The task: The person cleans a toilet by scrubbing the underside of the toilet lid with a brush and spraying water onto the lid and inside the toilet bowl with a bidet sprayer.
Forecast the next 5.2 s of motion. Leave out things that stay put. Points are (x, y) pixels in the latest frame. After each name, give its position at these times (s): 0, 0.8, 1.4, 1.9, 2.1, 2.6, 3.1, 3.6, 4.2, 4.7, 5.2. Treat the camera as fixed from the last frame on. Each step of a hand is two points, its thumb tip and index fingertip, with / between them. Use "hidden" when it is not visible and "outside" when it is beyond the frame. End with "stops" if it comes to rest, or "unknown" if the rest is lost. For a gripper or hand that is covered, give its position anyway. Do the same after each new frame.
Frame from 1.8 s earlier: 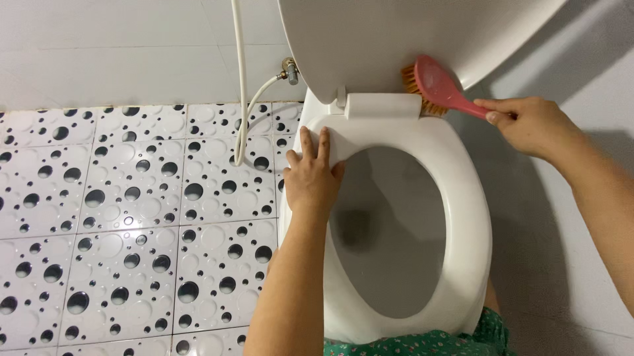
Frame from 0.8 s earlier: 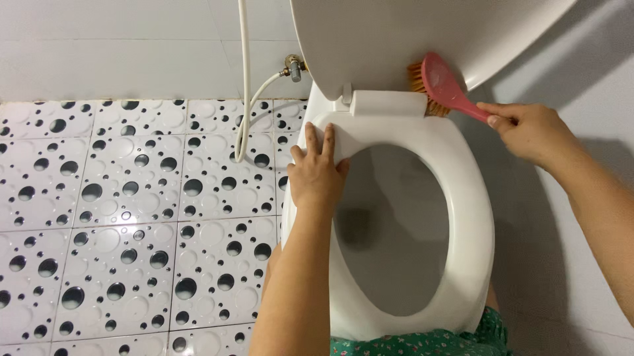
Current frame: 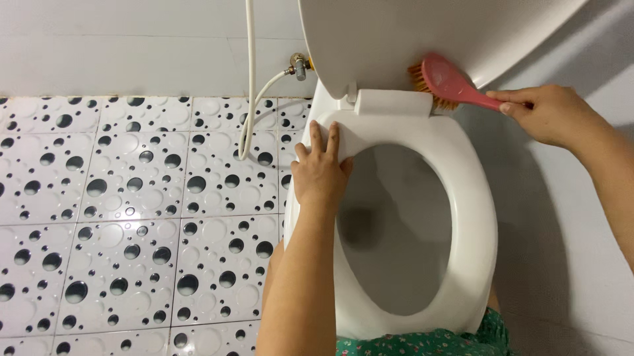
pink long-handled scrub brush: (487, 102) (470, 83) (421, 76) (480, 100) (471, 90) (444, 87) (470, 92) (445, 91) (471, 122) (449, 151) (381, 145)
left hand: (350, 160)/(333, 123) (349, 159)/(332, 122) (347, 159)/(330, 122) (347, 164)/(332, 126) (344, 170)/(336, 127) (345, 170)/(332, 124) (346, 166)/(329, 127) (347, 163)/(333, 124) (344, 163)/(328, 125) (343, 161)/(326, 131) (395, 195)/(397, 187)
right hand: (500, 107)/(492, 99) (491, 82)/(481, 80) (436, 76)/(426, 72) (493, 105)/(487, 100) (486, 94)/(480, 84) (454, 90)/(445, 84) (486, 100)/(479, 94) (456, 95)/(448, 86) (480, 131)/(473, 111) (441, 156)/(451, 111) (381, 152)/(381, 131)

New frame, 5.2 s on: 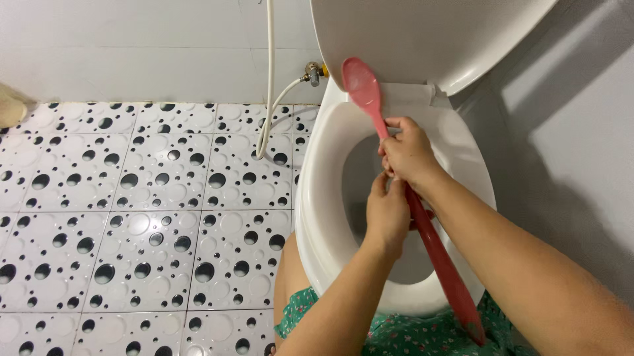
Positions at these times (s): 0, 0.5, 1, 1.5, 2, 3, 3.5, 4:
pink long-handled scrub brush: (383, 134) (386, 148) (402, 124) (422, 133) (427, 149) (365, 93) (341, 85) (347, 86)
left hand: (396, 178)/(399, 173) (389, 155)/(385, 148) (424, 132)/(414, 106) (473, 195)/(445, 137) (441, 166)/(417, 131) (354, 104)/(375, 81) (336, 83)/(347, 81) (318, 95)/(348, 80)
right hand: (384, 142)/(384, 124) (413, 201)/(402, 172) (446, 203)/(432, 184) (476, 195)/(474, 166) (429, 210)/(427, 191) (434, 156)/(469, 122) (439, 170)/(476, 138) (433, 169)/(473, 136)

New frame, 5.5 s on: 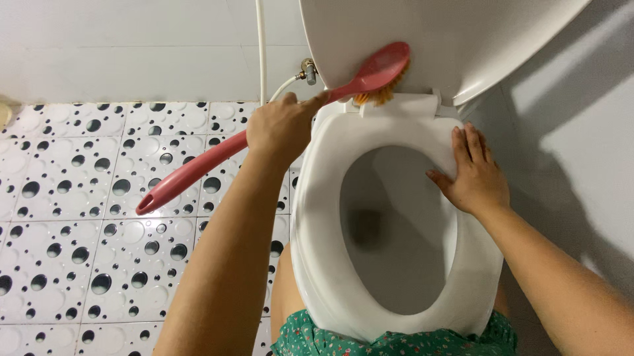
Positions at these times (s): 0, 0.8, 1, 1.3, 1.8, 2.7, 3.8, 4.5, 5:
pink long-handled scrub brush: (323, 99) (314, 102) (345, 101) (369, 97) (327, 99) (318, 128) (358, 93) (321, 92) (346, 90)
left hand: (307, 111)/(328, 91) (288, 115)/(316, 96) (330, 113)/(354, 95) (350, 110)/(377, 95) (313, 112)/(330, 97) (311, 145)/(320, 122) (355, 101)/(357, 86) (308, 103)/(318, 86) (328, 97)/(345, 80)
right hand: (428, 174)/(459, 130) (430, 177)/(457, 135) (431, 185)/(455, 137) (433, 182)/(453, 130) (434, 184)/(453, 138) (435, 182)/(454, 137) (438, 183)/(455, 136) (436, 183)/(454, 137) (431, 180)/(448, 136)

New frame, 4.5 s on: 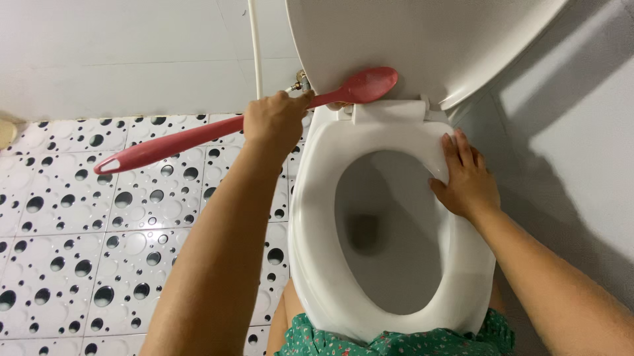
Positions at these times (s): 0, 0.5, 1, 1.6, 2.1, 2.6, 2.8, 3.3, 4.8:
pink long-handled scrub brush: (313, 101) (337, 97) (317, 106) (371, 101) (315, 108) (380, 99) (340, 108) (326, 105) (403, 145)
left hand: (301, 113)/(310, 95) (320, 105)/(336, 88) (308, 117)/(316, 99) (359, 110)/(373, 90) (302, 123)/(310, 99) (370, 109)/(383, 90) (318, 125)/(343, 95) (306, 122)/(329, 100) (394, 165)/(409, 134)
right hand: (433, 184)/(448, 138) (427, 182)/(441, 137) (438, 185)/(456, 143) (435, 190)/(449, 147) (438, 186)/(451, 146) (433, 188)/(448, 149) (428, 187)/(447, 147) (430, 186)/(448, 147) (436, 191)/(454, 152)

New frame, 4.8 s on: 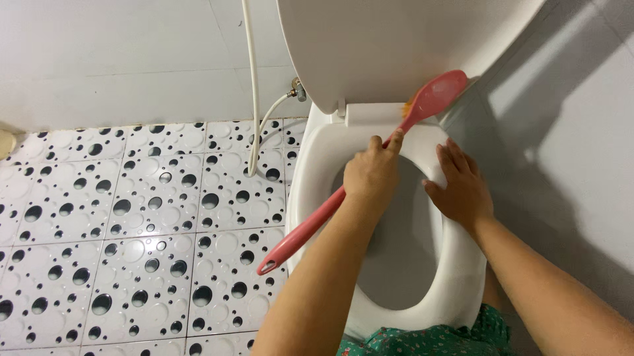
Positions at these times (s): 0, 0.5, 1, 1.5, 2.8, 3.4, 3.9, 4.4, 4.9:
pink long-handled scrub brush: (392, 139) (404, 165) (432, 161) (492, 157) (482, 156) (483, 149) (442, 115) (465, 108) (474, 121)
left hand: (383, 160)/(398, 128) (400, 183)/(394, 138) (426, 196)/(408, 150) (358, 165)/(349, 131) (338, 175)/(321, 137) (339, 171)/(319, 135) (337, 151)/(302, 135) stops
right hand: (426, 184)/(442, 147) (448, 172)/(452, 162) (432, 156)/(422, 152) (489, 158)/(491, 136) (485, 164)/(481, 147) (485, 158)/(482, 147) (446, 118)/(440, 109) (478, 117)/(473, 113) (483, 128)/(474, 118)

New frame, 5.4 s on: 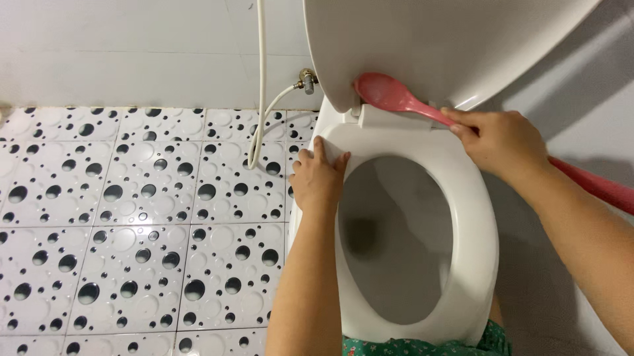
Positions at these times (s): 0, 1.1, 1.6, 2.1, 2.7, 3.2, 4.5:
pink long-handled scrub brush: (448, 122) (493, 45) (433, 105) (418, 145) (413, 148) (461, 46) (437, 54)
left hand: (348, 154)/(316, 138) (378, 139)/(361, 118) (443, 189)/(459, 198) (393, 183)/(381, 184) (384, 187)/(366, 193) (423, 88)/(394, 109) (339, 172)/(337, 143)
right hand: (452, 132)/(446, 121) (493, 54)/(503, 12) (436, 94)/(452, 51) (426, 117)/(439, 90) (415, 132)/(434, 105) (470, 26)/outside (451, 69)/(434, 42)

